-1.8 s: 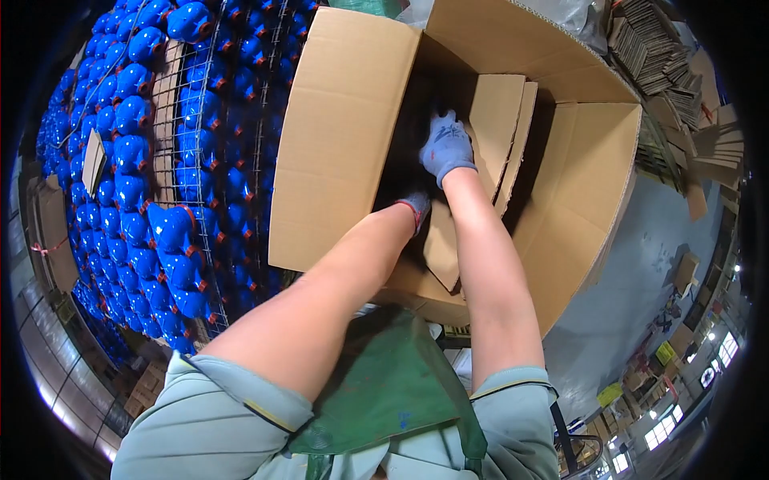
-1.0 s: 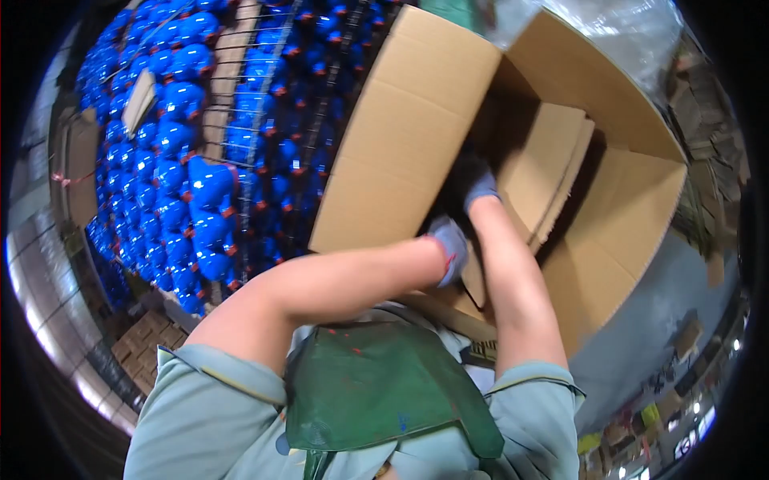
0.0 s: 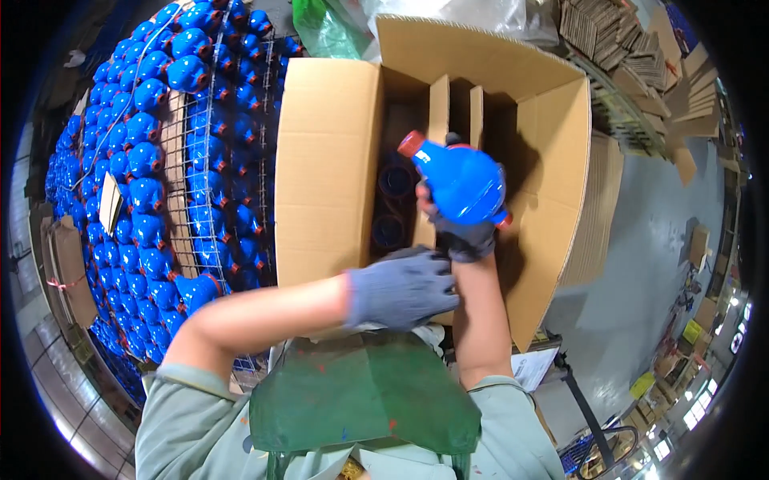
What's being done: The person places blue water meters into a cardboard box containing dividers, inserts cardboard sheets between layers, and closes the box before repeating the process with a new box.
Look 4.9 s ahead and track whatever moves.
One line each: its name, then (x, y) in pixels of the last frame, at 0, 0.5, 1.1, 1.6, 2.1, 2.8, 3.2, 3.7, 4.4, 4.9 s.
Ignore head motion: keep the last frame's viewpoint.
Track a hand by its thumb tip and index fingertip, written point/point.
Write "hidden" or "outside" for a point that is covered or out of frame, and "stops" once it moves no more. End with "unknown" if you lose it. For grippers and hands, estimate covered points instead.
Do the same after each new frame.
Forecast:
stack of small cardboard sheets: (109, 203) (109, 203) (109, 203) (109, 203) (109, 203) (109, 203) (113, 198) (226, 194) (457, 272) (391, 243)
blue water meter: (463, 182) (441, 164) hidden hidden (434, 187) stops
blue water meter: (196, 292) (196, 292) (202, 290) (512, 193) (491, 158) hidden hidden hidden hidden (492, 198)
long cardboard divider: (434, 156) (401, 167) (420, 179) stops
long cardboard divider: (477, 126) (500, 176) (480, 168) (468, 230) (450, 161) (475, 198) (475, 198) (478, 195) (551, 204) (551, 204)
left hand: (412, 300)/(423, 289) (429, 247)/(434, 235) (204, 286)/(187, 271) (444, 257)/(454, 239) (458, 241)/(459, 230) (367, 254)/(376, 222) (127, 210)/(111, 195) (253, 221)/(241, 182) (398, 136)/(396, 130) (433, 162)/(434, 153)
right hand: (503, 166)/(447, 142) (437, 186)/(437, 153) (425, 176)/(429, 153) (535, 172)/(487, 126) (477, 170)/(482, 145) (456, 200)/(468, 182) (459, 319)/(480, 282) (435, 289)/(466, 248) (465, 261)/(454, 230) (397, 222)/(386, 202)

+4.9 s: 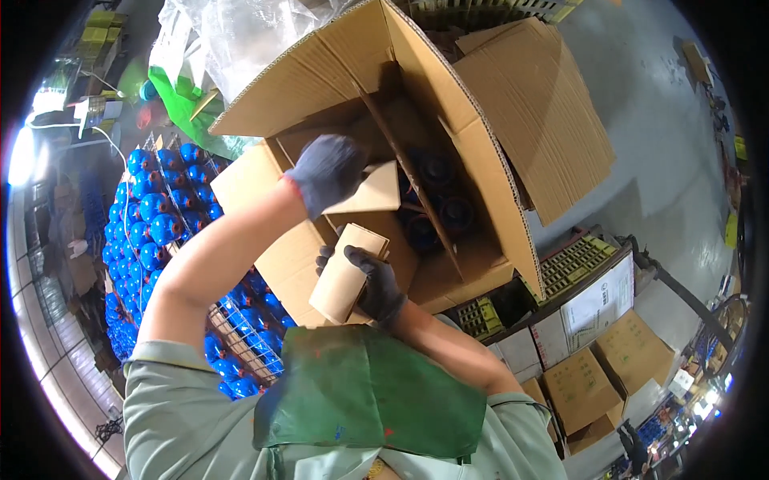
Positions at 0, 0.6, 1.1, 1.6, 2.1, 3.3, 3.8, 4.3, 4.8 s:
stack of small cardboard sheets: (348, 272) (417, 237) (375, 261) (408, 244) (182, 356) (172, 341) stops
blue water meter: (185, 343) (185, 343) (185, 343) (185, 343) (185, 343) (320, 149) (356, 148) hidden hidden
long cardboard divider: (306, 192) (306, 192) (306, 192) (306, 192) (306, 192) (404, 219) (413, 146) (424, 140) (319, 191)
long cardboard divider: (406, 174) (406, 174) (360, 141) (422, 139) stops
left hand: (357, 176)/(357, 168) (383, 162)/(381, 154) (420, 149)/(421, 143) (434, 167)/(437, 113) (176, 359)/(163, 362) (380, 232)/(377, 222) (398, 216)/(399, 208) (191, 234)/(197, 226) (202, 259)/(216, 258)
right hand: (352, 250)/(340, 236) (438, 232)/(413, 214) (392, 241)/(378, 222) (413, 249)/(411, 230) (320, 288)/(305, 271) (329, 137)/(321, 114) (355, 165)/(338, 149) (359, 164)/(353, 156) (274, 224)/(261, 196)

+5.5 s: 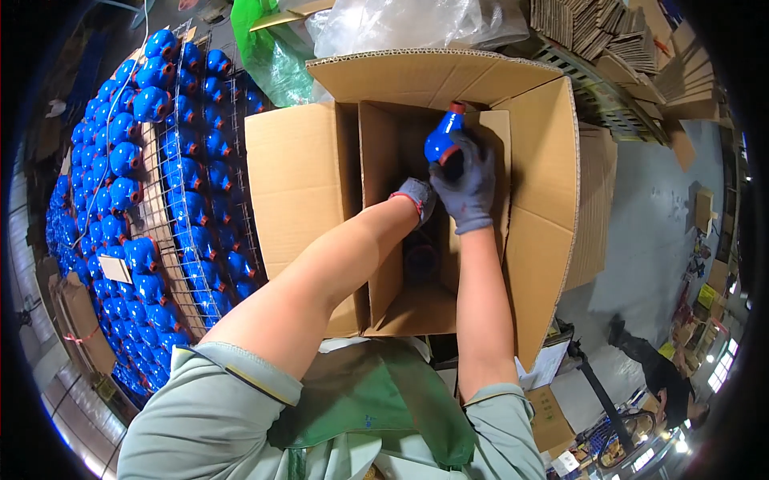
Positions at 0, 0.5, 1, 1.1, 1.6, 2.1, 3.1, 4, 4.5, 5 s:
blue water meter: (141, 254) (141, 254) (159, 238) (185, 227) (527, 268) (475, 153) (498, 186) (466, 154) hidden hidden
long cardboard divider: (380, 198) (376, 232) stops
long cardboard divider: (495, 180) (495, 180) (495, 180) (495, 180) (435, 195) (434, 180) (421, 174) (427, 186) (429, 232) (429, 232)
left hand: (422, 212)/(425, 199) (302, 241)/(307, 211) (144, 238)/(148, 230) (160, 230)/(176, 210) (482, 247)/(491, 231) (497, 199)/(504, 173) (503, 180)/(511, 161) (469, 237)/(472, 232) (348, 295)/(349, 264) (123, 256)/(111, 248)
right hand: (436, 166)/(455, 136) (436, 163)/(433, 152) (390, 192)/(396, 166) (320, 242)/(325, 195) (572, 285)/(573, 224) (460, 178)/(470, 148) (493, 203)/(506, 175) (458, 146)/(463, 135) (462, 143)/(461, 128) (339, 277)/(327, 257)

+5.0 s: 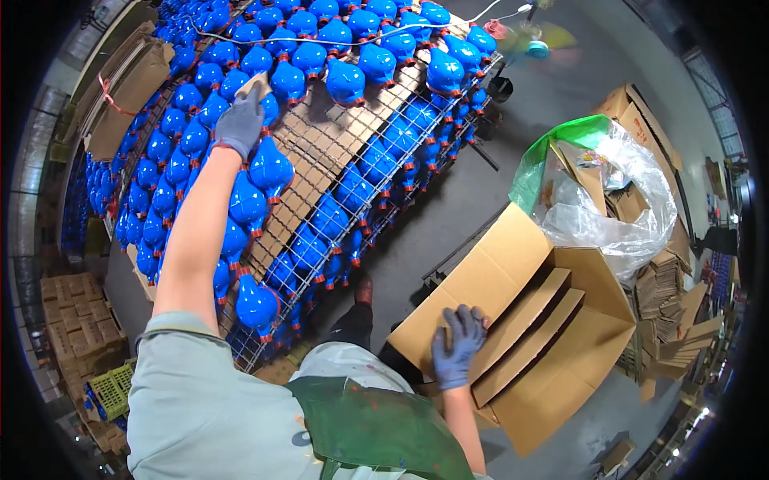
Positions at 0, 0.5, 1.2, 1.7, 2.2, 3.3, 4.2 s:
stack of small cardboard sheets: (254, 90) (340, 168) (340, 168) (340, 168) (340, 168) (340, 168) (434, 174)
blue water meter: (256, 304) (256, 304) (259, 293) (387, 329) (509, 365) hidden (484, 366)
blue water meter: (270, 168) (312, 199) (477, 341) (460, 348) stops
blue water meter: (246, 202) (246, 202) (246, 202) (246, 202) (252, 199) (511, 357) hidden
left hand: (266, 110)/(262, 89) (314, 187)/(311, 167) (277, 297)/(244, 265) (373, 304)/(413, 314) (285, 210)/(262, 181) (471, 359)/(470, 351) (427, 190)/(427, 165)
right hand: (452, 330)/(462, 312) (433, 321)/(445, 305) (483, 325)/(496, 321) (492, 343)/(499, 325) (511, 354)/(522, 351) (515, 359)/(527, 357) (522, 354)/(527, 347)

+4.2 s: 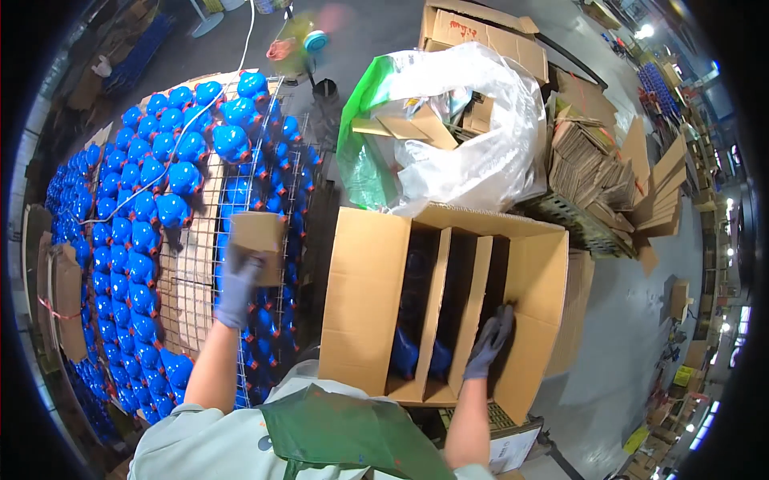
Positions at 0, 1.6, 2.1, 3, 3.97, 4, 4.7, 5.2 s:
stack of small cardboard sheets: (256, 246) (475, 407) (465, 400) (453, 395) (454, 397) (455, 397) (450, 394) (321, 336)
left hand: (264, 259)/(255, 237) (418, 313)/(424, 309) (452, 333)/(459, 323) (442, 311)/(443, 309) (457, 323)/(463, 318) (457, 323)/(462, 317) (458, 331)/(462, 323) (304, 339)/(304, 302)
right hand: (476, 322)/(480, 310) (488, 408)/(475, 382) (461, 401)/(458, 382) (453, 394)/(449, 381) (457, 398)/(451, 381) (458, 398)/(452, 381) (454, 395)/(449, 381) (390, 350)/(393, 331)

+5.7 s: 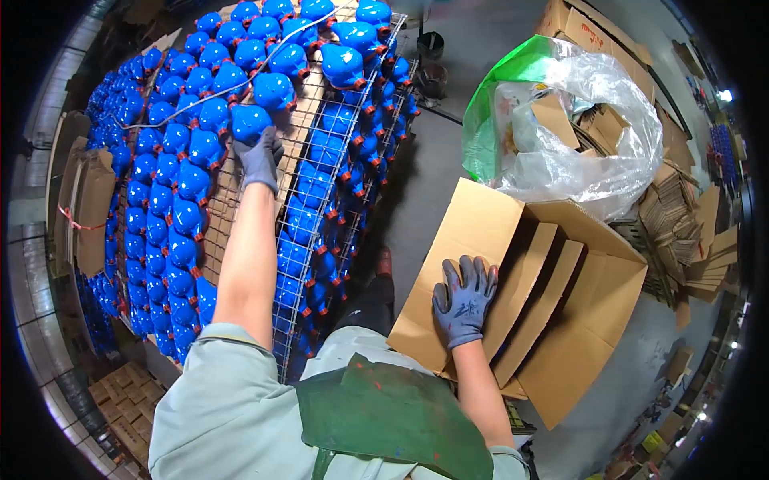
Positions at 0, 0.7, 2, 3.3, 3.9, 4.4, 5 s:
stack of small cardboard sheets: (338, 260) (264, 219) stops
blue water meter: (251, 124) (572, 357) (497, 293) stops
blue water meter: (274, 91) (274, 91) (369, 109) hidden hidden (530, 306) hidden
blue water meter: (214, 116) (214, 116) (214, 116) (214, 116) (380, 171) (622, 366) (547, 305)
long cardboard divider: (520, 282) (514, 294) (523, 298) stops
long cardboard divider: (541, 310) (541, 310) (541, 310) (541, 310) (541, 310) (553, 295) (528, 274)
left hand: (274, 127)/(260, 129) (477, 335)/(483, 318) (351, 117)/(355, 125) (412, 224)/(408, 195) (339, 177)/(353, 178) (584, 337)/(596, 328) (499, 356)/(499, 349)
right hand: (444, 287)/(451, 264) (583, 349)/(582, 327) (457, 278)/(490, 255) (537, 273)/(544, 262) (445, 285)/(466, 259) (632, 364)/(635, 328) (533, 294)/(538, 281)

